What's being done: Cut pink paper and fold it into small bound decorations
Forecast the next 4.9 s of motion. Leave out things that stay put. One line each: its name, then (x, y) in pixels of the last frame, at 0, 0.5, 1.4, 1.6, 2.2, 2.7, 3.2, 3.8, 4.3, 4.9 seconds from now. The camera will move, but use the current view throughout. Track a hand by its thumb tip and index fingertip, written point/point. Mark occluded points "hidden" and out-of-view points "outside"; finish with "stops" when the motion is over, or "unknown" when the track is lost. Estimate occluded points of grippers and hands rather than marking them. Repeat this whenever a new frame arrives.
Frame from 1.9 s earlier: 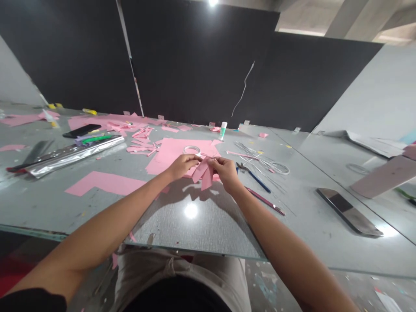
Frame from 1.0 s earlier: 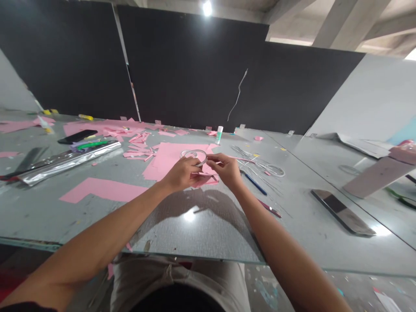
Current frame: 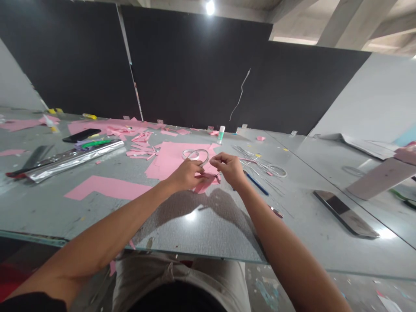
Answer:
folded pink paper decoration: (204, 181) (201, 178) (198, 172) (200, 173) (201, 175) (201, 177) (204, 175) (202, 171) (200, 172) (199, 174)
left hand: (208, 179)/(201, 181) (206, 172)/(197, 178) (200, 162)/(193, 170) (203, 165)/(195, 172) (203, 167)/(195, 174) (204, 171)/(194, 174) (204, 169)/(199, 176) (205, 163)/(201, 167) (200, 161)/(200, 164) (200, 159)/(200, 161)
right hand: (210, 160)/(212, 164) (233, 150)/(232, 150) (204, 162)/(204, 164) (203, 164)/(204, 160) (204, 166)/(207, 166) (204, 167)/(207, 167) (204, 166)/(208, 166) (207, 160)/(205, 167) (201, 165)/(199, 168) (200, 167)/(198, 169)

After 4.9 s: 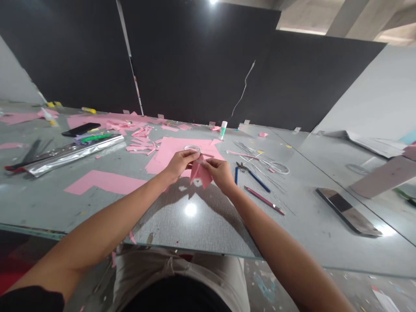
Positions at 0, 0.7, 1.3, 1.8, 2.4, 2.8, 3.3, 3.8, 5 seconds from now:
folded pink paper decoration: (200, 170) (199, 173) (196, 173) (197, 171) (199, 169) (201, 173) (168, 140) (182, 173) (196, 169)
narrow pink paper strip: hidden hidden hidden hidden hidden hidden hidden (195, 163) (209, 161)
left hand: (201, 154)/(201, 157) (201, 158)/(200, 160) (201, 157)/(199, 160) (199, 154)/(202, 157) (200, 164)/(199, 166) (204, 165)/(201, 170) (168, 130)/(165, 135) (190, 168)/(191, 169) (199, 160)/(200, 162)
right hand: (201, 162)/(199, 164) (200, 164)/(197, 166) (206, 159)/(203, 160) (205, 160)/(206, 165) (208, 159)/(207, 161) (209, 158)/(210, 164) (206, 160)/(202, 160) (194, 158)/(196, 161) (211, 152)/(211, 155)

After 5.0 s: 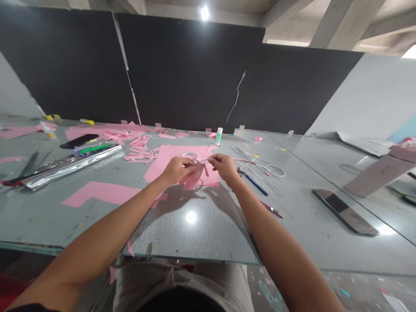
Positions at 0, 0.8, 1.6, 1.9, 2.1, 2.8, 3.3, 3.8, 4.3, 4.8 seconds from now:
narrow pink paper strip: (206, 168) (199, 164) (198, 161) (197, 163) (197, 164) (199, 165) (199, 166) (198, 165) stops
left hand: (197, 167)/(198, 169) (193, 166)/(193, 167) (195, 164)/(193, 169) (195, 167)/(195, 170) (196, 168)/(197, 170) (199, 169)/(200, 170) (197, 170)/(199, 170) (196, 167)/(198, 165) (198, 169)/(198, 161) (199, 167)/(198, 160)
right hand: (208, 159)/(208, 162) (225, 154)/(225, 152) (202, 162)/(198, 163) (200, 165)/(201, 157) (199, 166)/(203, 159) (202, 168)/(206, 161) (202, 168)/(206, 161) (202, 168)/(204, 162) (204, 168)/(205, 161) (206, 163)/(209, 157)

